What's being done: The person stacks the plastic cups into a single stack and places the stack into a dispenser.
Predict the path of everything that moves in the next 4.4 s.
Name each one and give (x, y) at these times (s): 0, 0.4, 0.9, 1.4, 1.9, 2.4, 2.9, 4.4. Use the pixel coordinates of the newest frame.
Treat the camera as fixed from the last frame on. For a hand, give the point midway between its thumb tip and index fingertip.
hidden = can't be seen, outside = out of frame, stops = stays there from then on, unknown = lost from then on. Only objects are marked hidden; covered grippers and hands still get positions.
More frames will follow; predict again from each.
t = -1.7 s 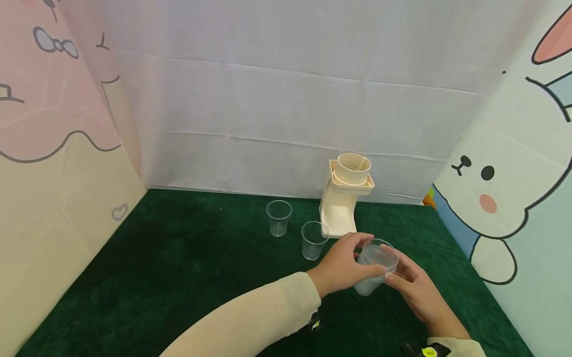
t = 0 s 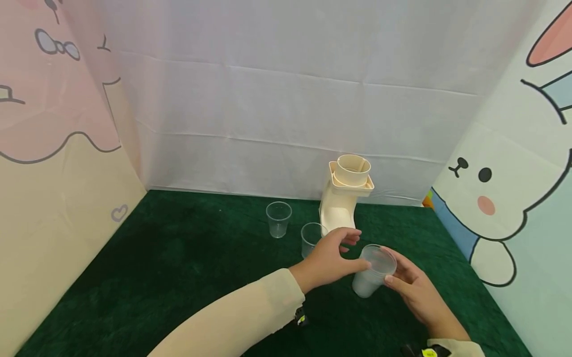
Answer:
clear plastic cup: (312, 238) (312, 238) (312, 238) (312, 238) (313, 242) (313, 242) (314, 242) (319, 248)
left hand: (365, 247) (348, 232) (326, 221) (315, 223) (313, 230) (314, 232) (314, 234) (319, 238)

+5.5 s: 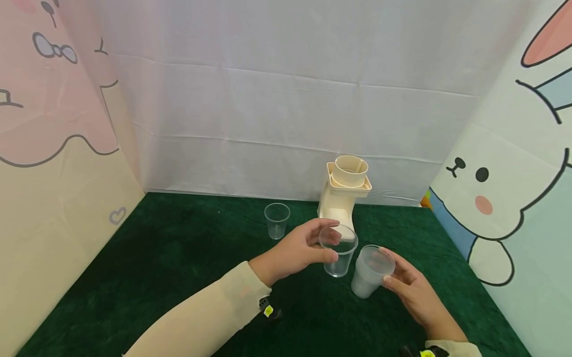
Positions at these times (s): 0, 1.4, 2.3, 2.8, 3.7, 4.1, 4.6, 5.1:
clear plastic cup: (339, 251) (381, 245) (382, 248) (379, 256) (374, 269) (374, 270) hidden hidden
left hand: (338, 238) (384, 233) (384, 236) (382, 242) (377, 256) (376, 257) (370, 250) (351, 245)

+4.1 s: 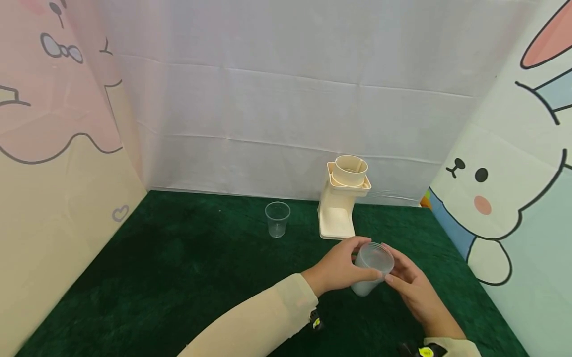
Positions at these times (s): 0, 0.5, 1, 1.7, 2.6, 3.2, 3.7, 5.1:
left hand: (375, 255) (368, 248) (349, 243) (322, 226) (286, 194) (274, 201) (272, 210) (275, 211)

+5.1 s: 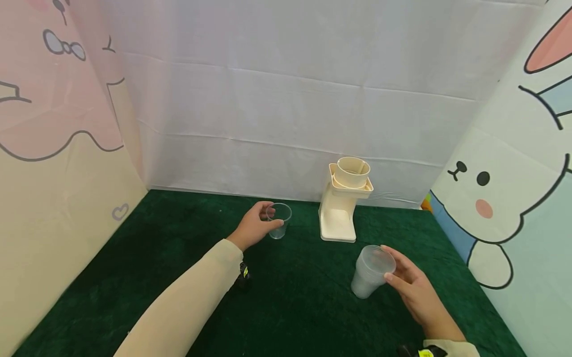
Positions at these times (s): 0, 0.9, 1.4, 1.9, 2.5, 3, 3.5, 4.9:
clear plastic cup: (279, 221) (287, 230) (305, 239) (328, 240) (353, 241) (378, 243) (389, 246) (379, 261)
left hand: (276, 212) (286, 221) (305, 228) (328, 229) (352, 230) (377, 230) (390, 231) (380, 247)

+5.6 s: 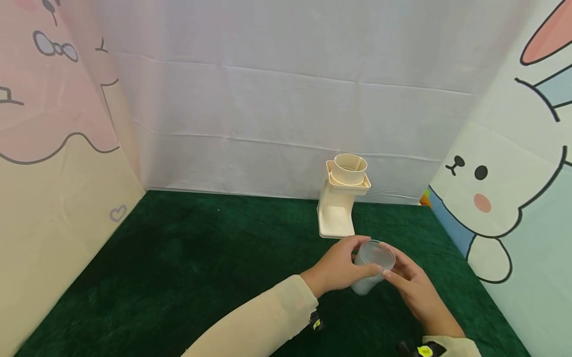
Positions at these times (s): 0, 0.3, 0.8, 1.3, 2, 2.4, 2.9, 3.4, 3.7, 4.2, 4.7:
stack of clear plastic cups: (372, 269) (372, 269) (372, 269) (372, 267) (366, 262) (360, 252) (355, 221) (358, 189) (358, 172) (359, 150) (358, 138)
left hand: (374, 252) (374, 253) (372, 252) (364, 258) (360, 252) (353, 241) (349, 209) (350, 174) (349, 158) (350, 133) (350, 123)
right hand: (380, 254) (380, 254) (380, 255) (382, 259) (376, 253) (370, 240) (366, 206) (368, 172) (369, 156) (369, 130) (369, 121)

